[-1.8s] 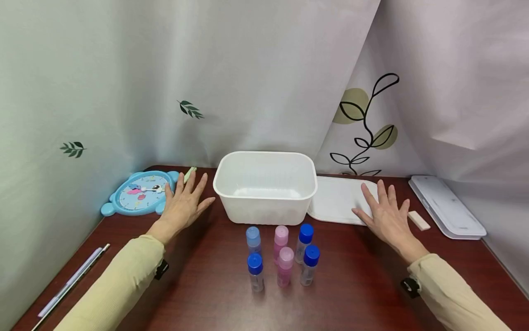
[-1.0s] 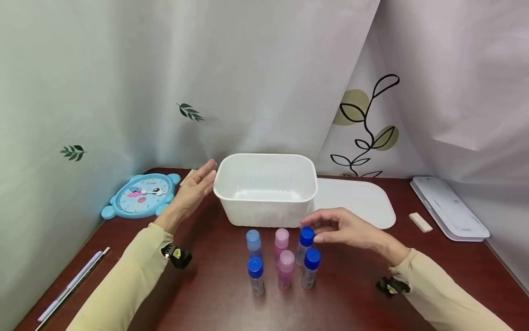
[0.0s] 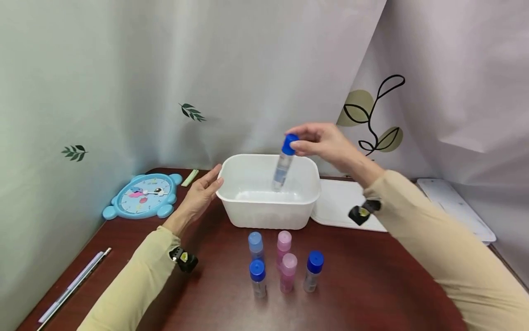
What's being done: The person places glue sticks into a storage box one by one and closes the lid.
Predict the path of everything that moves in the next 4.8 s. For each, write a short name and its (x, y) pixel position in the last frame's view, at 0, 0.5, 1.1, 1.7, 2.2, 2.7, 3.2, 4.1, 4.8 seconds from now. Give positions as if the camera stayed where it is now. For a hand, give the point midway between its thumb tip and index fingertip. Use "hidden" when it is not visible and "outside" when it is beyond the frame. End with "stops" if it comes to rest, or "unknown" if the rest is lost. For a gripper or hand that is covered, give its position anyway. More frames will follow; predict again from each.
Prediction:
clear glue stick with blue cap: (284, 163) (250, 177) (243, 185) stops
clear glue stick with blue cap: (313, 271) (313, 271) (313, 271) (313, 271) (314, 268) (283, 158) (241, 189) (237, 194) (237, 194)
right hand: (286, 142) (242, 163) (235, 174) (284, 205) (313, 258) (286, 144) (234, 185) (264, 198) (280, 239)

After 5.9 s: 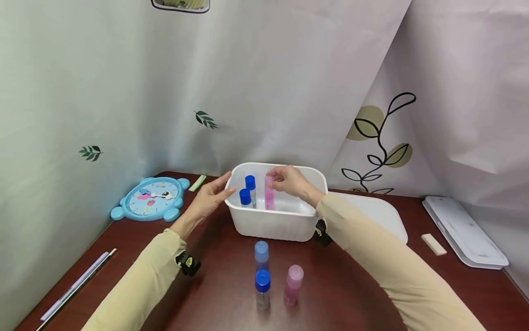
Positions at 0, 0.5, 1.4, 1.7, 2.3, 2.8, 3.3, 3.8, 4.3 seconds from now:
pink glue stick: (293, 285) (293, 285) (296, 283) (297, 219) (270, 197) (270, 201) stops
right hand: (264, 182) (272, 179) (293, 276) (298, 207) (265, 191) (265, 201) (273, 187) (256, 251) (265, 240)

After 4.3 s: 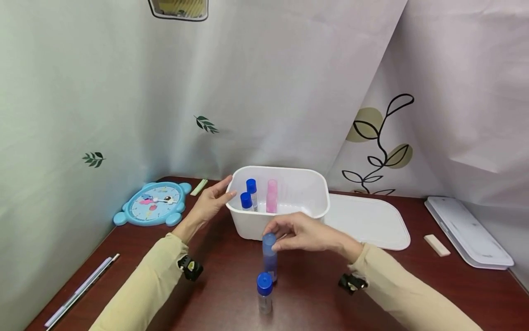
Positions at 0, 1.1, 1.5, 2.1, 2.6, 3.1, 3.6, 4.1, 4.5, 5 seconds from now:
light blue glue stick: (270, 256) (289, 195) (292, 196) (298, 193) stops
clear glue stick with blue cap: (264, 293) (264, 293) (264, 293) (264, 293) (268, 288) (292, 186) (289, 203) (288, 209) stops
right hand: (265, 243) (287, 184) (288, 184) (263, 263) (261, 278) (295, 167) (285, 199) (285, 211) (301, 194) (382, 196)

